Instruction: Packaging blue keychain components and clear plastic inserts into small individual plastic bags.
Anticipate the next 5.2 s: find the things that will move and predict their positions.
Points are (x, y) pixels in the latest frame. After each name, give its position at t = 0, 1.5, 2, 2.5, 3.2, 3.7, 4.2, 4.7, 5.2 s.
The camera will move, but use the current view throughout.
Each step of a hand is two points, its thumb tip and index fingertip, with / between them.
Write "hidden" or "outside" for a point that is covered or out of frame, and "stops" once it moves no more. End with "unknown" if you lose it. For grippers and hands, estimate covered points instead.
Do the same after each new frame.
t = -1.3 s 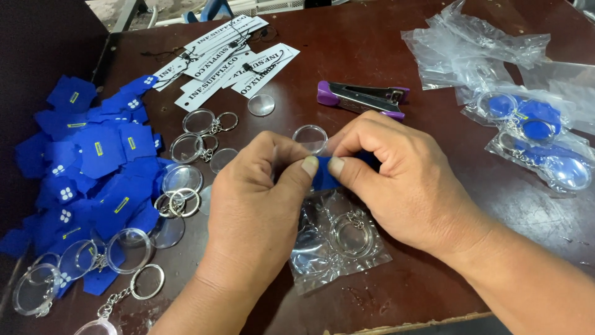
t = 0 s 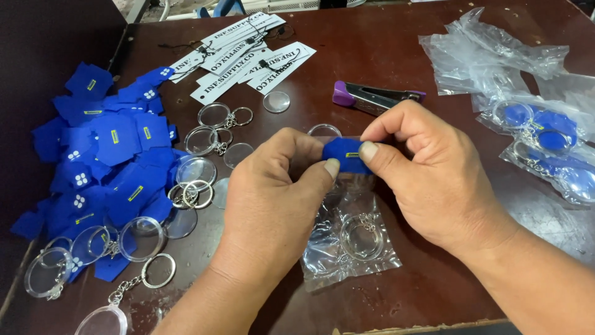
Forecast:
blue fabric piece with yellow label: (348, 155) (357, 150) (360, 142) (367, 136) (356, 158) (349, 161) (362, 141) (373, 131) (358, 142)
clear plastic bag with keyring inside: (346, 221) (342, 214) (344, 205) (350, 203) (348, 202) (347, 207) stops
left hand: (331, 166)/(329, 165) (326, 158)/(327, 168) (321, 156)/(321, 170) (331, 160)/(326, 170) (334, 146)/(324, 169) (331, 167)/(315, 176) (331, 163)/(321, 173) (328, 161)/(323, 173) (326, 161)/(323, 175)
right hand: (368, 147)/(368, 150) (365, 146)/(364, 140) (374, 137)/(372, 138) (379, 130)/(380, 133) (364, 149)/(361, 149) (360, 155)/(360, 152) (374, 138)/(381, 138) (386, 125)/(391, 126) (367, 139)/(370, 128)

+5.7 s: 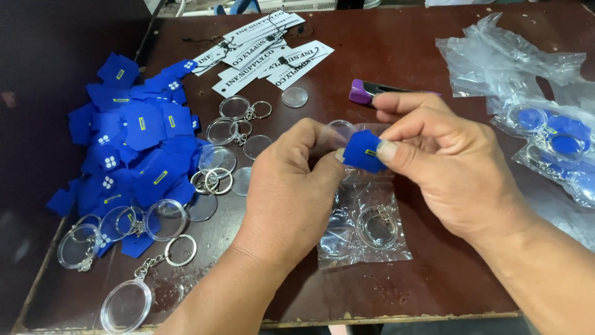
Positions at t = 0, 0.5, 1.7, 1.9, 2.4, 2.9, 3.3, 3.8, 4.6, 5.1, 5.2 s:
left hand: (341, 157)/(348, 153) (349, 157)/(342, 165) (343, 161)/(335, 168) (343, 160)/(337, 164) (343, 158)/(341, 163) (344, 159)/(340, 163) (344, 159)/(338, 164) stops

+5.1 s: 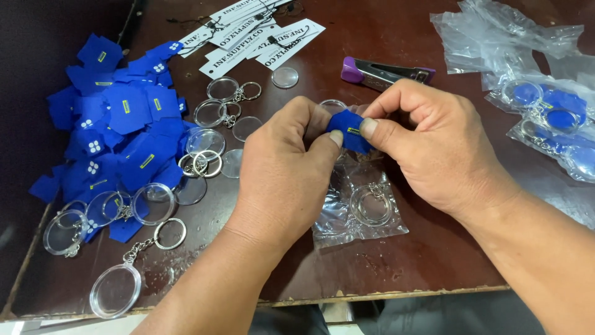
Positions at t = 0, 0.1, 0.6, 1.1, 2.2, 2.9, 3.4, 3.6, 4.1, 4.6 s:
blue fabric piece with yellow label: (351, 131) (350, 131) (351, 131) (351, 130) (351, 131) (355, 126) (352, 131) (360, 119) (391, 76) (369, 106)
left hand: (332, 138)/(325, 144) (333, 137)/(326, 145) (333, 137)/(329, 144) (334, 136)/(330, 143) (333, 137)/(329, 143) (337, 137)/(333, 143) (341, 136)/(343, 135) (342, 133)/(339, 143) (339, 140)/(342, 148) (337, 127)/(340, 137)
right hand: (363, 124)/(365, 128) (363, 124)/(365, 127) (362, 124)/(366, 128) (363, 122)/(367, 126) (362, 124)/(366, 127) (368, 116)/(371, 126) (363, 124)/(363, 125) (374, 110)/(371, 116) (406, 77)/(411, 76) (384, 104)/(385, 106)

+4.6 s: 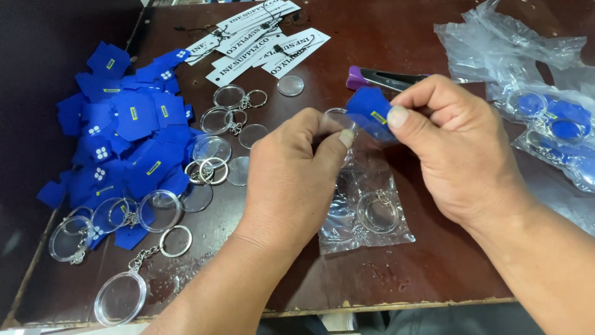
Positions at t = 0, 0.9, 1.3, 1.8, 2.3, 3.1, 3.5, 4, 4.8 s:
blue fabric piece with yellow label: (376, 115) (396, 100) (424, 85) (400, 102) (383, 124) (397, 104) (412, 94) (379, 119) (394, 105)
left hand: (344, 136)/(346, 146) (341, 135)/(341, 147) (344, 139)/(338, 160) (349, 140)/(339, 159) (348, 138)/(336, 159) (347, 145)/(348, 156) (350, 143)/(336, 164) (348, 139)/(344, 154) (350, 146)/(353, 151)
right hand: (390, 114)/(391, 116) (394, 109)/(396, 95) (422, 89)/(425, 90) (392, 111)/(396, 110) (383, 129)/(382, 132) (396, 109)/(396, 117) (413, 97)/(408, 104) (377, 127)/(379, 133) (395, 111)/(388, 118)

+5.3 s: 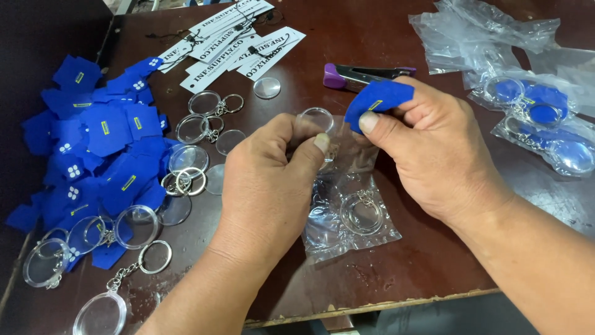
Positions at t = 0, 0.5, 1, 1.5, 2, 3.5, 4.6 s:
blue fabric piece with yellow label: (377, 104) (381, 97) (405, 78) (400, 84) (386, 99) (386, 100) (392, 96)
left hand: (319, 140)/(324, 148) (319, 136)/(311, 160) (319, 139)/(311, 165) (324, 143)/(312, 163) (320, 140)/(310, 163) (327, 149)/(317, 158) (331, 154)/(322, 158)
right hand: (361, 121)/(351, 120) (361, 117)/(357, 119) (387, 93)/(386, 105) (385, 100)/(381, 103) (375, 112)/(371, 121) (376, 113)/(365, 112) (378, 105)/(369, 105)

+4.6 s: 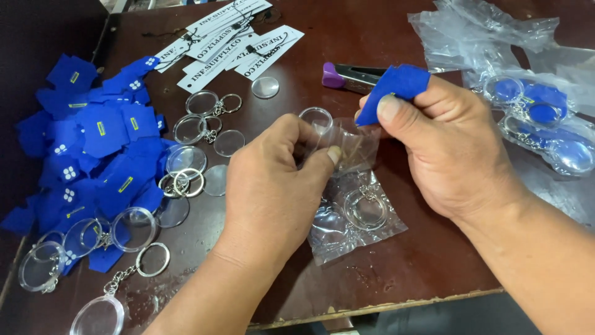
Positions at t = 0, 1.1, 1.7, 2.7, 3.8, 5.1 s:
blue fabric piece with yellow label: (392, 94) (355, 134) (351, 133) (353, 137) (345, 139) (339, 150)
left hand: (330, 153)/(322, 156) (325, 146)/(320, 157) (324, 142)/(322, 154) (325, 145)/(324, 155) (322, 155)/(321, 158) (327, 149)/(329, 156)
right hand: (378, 103)/(369, 104) (376, 101)/(354, 148) (354, 121)/(374, 165) (365, 102)/(375, 148) (351, 123)/(343, 137) (342, 140)/(348, 164)

